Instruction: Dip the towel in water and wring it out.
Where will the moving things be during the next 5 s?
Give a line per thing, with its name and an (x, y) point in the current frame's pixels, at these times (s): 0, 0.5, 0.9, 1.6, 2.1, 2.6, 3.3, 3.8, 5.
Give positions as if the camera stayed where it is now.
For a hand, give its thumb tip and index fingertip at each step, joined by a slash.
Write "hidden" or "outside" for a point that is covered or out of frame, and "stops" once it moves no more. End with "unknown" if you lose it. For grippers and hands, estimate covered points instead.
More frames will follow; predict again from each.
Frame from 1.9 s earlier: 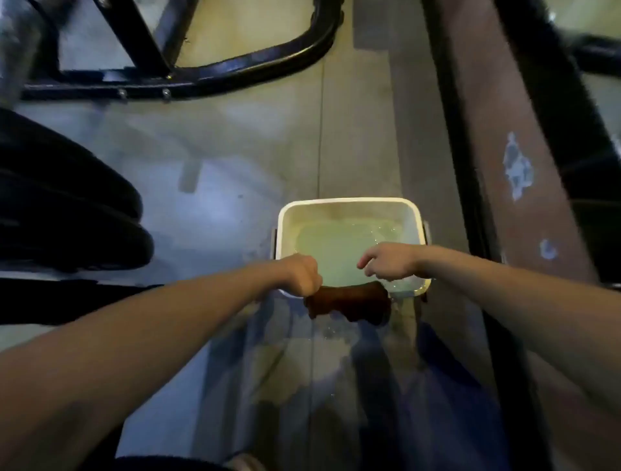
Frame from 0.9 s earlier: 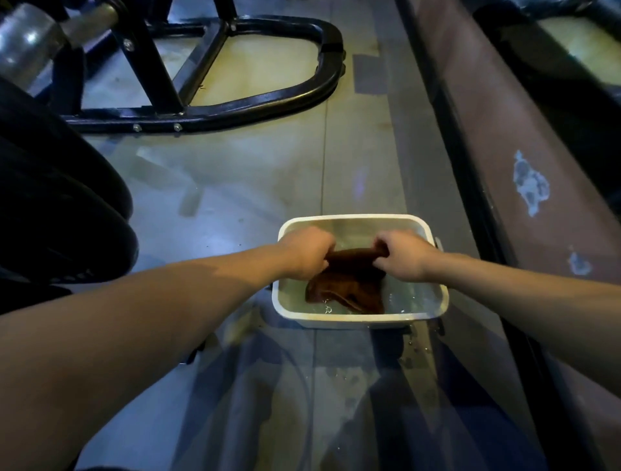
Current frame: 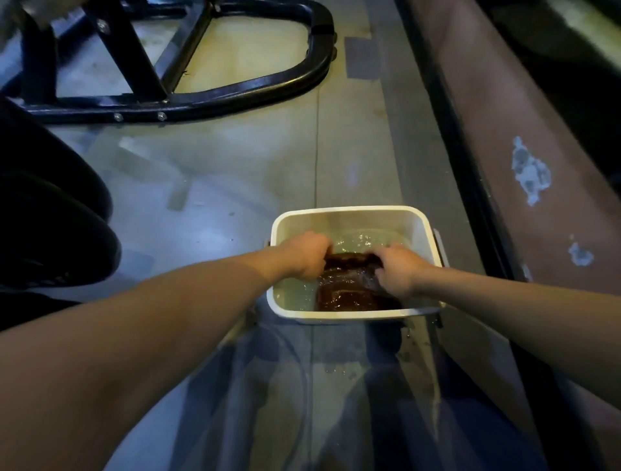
brown towel: (349, 284) (346, 277) (353, 262) (349, 244) (356, 248) (348, 243) (358, 248) (359, 245) (371, 250)
left hand: (321, 261)/(325, 261) (320, 252)/(324, 248) (336, 227)/(349, 230) (340, 241)/(344, 217) (333, 260)/(332, 248) (332, 261)/(337, 259) (349, 268)/(338, 261) (340, 247)/(346, 232) (362, 248)/(371, 226)
right hand: (371, 269)/(362, 256) (367, 245)/(369, 256) (336, 235)/(348, 230) (362, 264)/(361, 245) (365, 264)/(376, 256) (347, 259)/(348, 227) (359, 254)/(371, 253) (342, 264)/(349, 254) (366, 266)/(372, 264)

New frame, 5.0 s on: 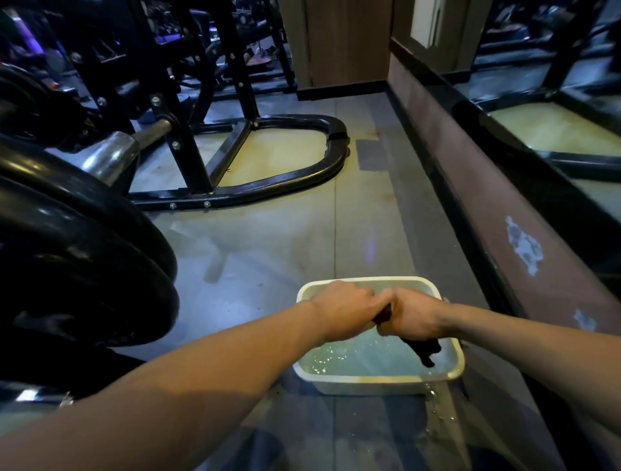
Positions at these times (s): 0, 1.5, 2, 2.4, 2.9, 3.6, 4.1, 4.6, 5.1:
brown towel: (384, 315) (373, 302) (363, 292) (345, 289) (382, 292) (374, 283) (378, 271) (374, 283) (335, 244)
left hand: (376, 313)/(382, 293) (358, 293)/(366, 278) (357, 301)/(355, 292) (369, 276)/(380, 310) (365, 300)/(368, 287) (361, 271)/(367, 258) (350, 266)/(357, 255) (349, 278)/(353, 270) (337, 262)/(332, 254)
right hand: (382, 331)/(387, 329) (368, 334)/(379, 329) (354, 305)/(361, 281) (351, 289)/(352, 263) (390, 296)/(396, 306) (356, 308)/(366, 302) (362, 285)/(365, 282) (377, 299)/(375, 290) (376, 254)/(374, 252)

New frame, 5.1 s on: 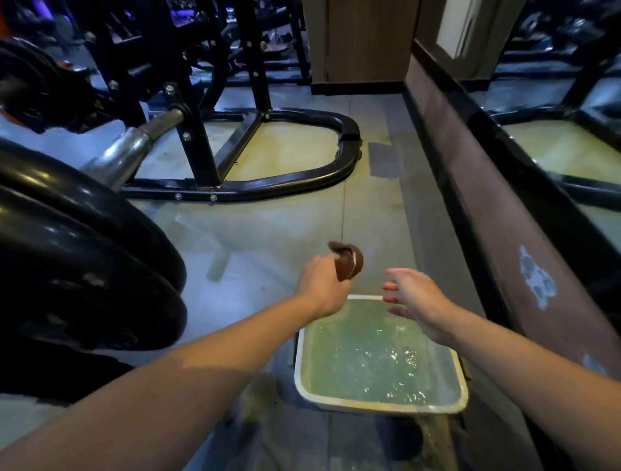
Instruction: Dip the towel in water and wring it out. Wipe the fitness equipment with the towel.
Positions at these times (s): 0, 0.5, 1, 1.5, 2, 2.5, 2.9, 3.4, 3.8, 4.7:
brown towel: (346, 262) (393, 206) hidden hidden hidden hidden hidden hidden hidden hidden
left hand: (347, 282)/(343, 273) (369, 183)/(383, 190) unknown
right hand: (387, 276)/(385, 273) (411, 171)/(386, 194) unknown

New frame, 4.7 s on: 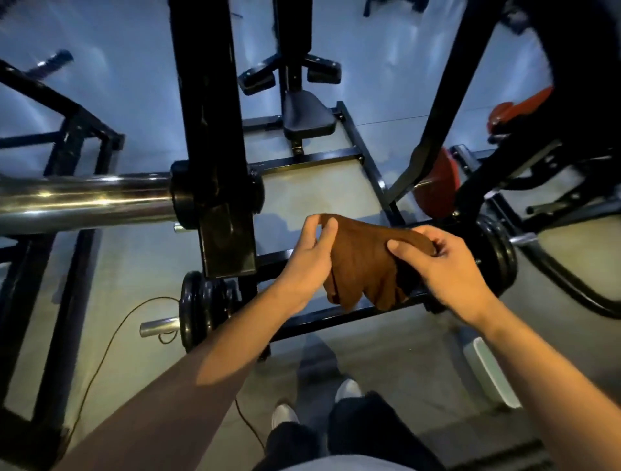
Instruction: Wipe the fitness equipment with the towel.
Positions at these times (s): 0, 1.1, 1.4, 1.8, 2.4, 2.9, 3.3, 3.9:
brown towel: (370, 262) (391, 274) (387, 279) (395, 262) (404, 270) (349, 248) (268, 192) (280, 231)
left hand: (335, 216)/(341, 220) (375, 272)/(380, 265) (384, 254)/(386, 253) (372, 251)/(379, 246) (381, 244)/(383, 221) (232, 191)/(259, 164) (131, 142)/(121, 194) (116, 149)/(109, 207)
right hand: (392, 242)/(395, 244) (397, 296)/(389, 261) (400, 273)/(398, 283) (415, 268)/(400, 237) (382, 283)/(387, 277) (350, 197)/(325, 212) (248, 210)/(289, 133) (258, 242)/(305, 205)

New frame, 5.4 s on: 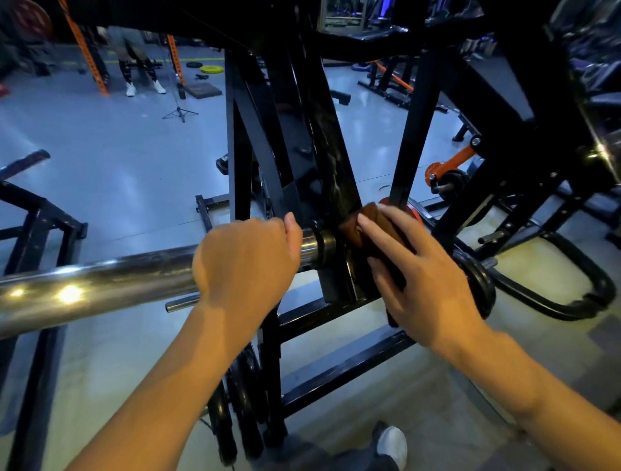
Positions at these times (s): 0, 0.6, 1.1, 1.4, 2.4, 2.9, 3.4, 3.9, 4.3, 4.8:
brown towel: (374, 238) (377, 272) (367, 239) (374, 257) (367, 270) (357, 236) (351, 191) (350, 183) (351, 179) (351, 231)
left hand: (289, 212)/(268, 262) (292, 214)/(271, 257) (290, 213)/(269, 259) (297, 213)/(276, 254) (281, 211)/(275, 257) (284, 213)/(270, 259) (279, 214)/(276, 252) (279, 213)/(272, 255) (281, 211)/(274, 255) (277, 216)/(275, 254)
right hand: (377, 263)/(366, 218) (388, 298)/(359, 267) (385, 266)/(353, 233) (401, 290)/(360, 253) (393, 279)/(358, 253) (385, 238)/(349, 208) (376, 207)/(341, 177) (378, 199)/(345, 167) (374, 197)/(347, 163) (374, 244)/(343, 215)

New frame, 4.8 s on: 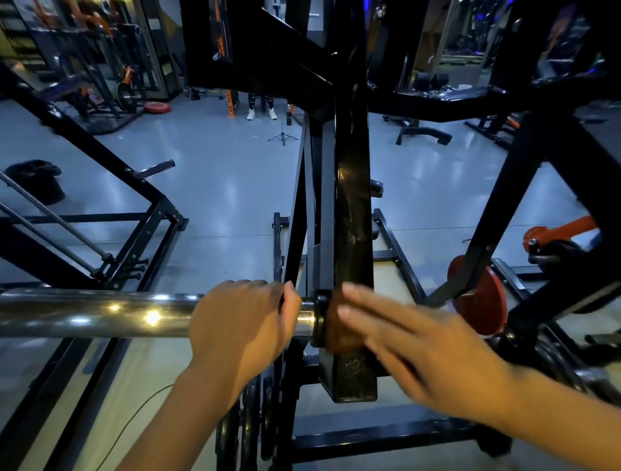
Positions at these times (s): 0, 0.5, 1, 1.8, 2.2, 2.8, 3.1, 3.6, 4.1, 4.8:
brown towel: (346, 323) (353, 332) (358, 311) (364, 309) (357, 303) (350, 352) (351, 282) (352, 339) (360, 269) (352, 309)
right hand: (370, 344)/(341, 305) (384, 341)/(347, 311) (386, 323)/(352, 292) (388, 328)/(356, 296) (384, 319)/(348, 286) (382, 361)/(343, 335) (378, 307)/(350, 272) (384, 348)/(345, 322) (388, 285)/(357, 253) (381, 324)/(343, 297)

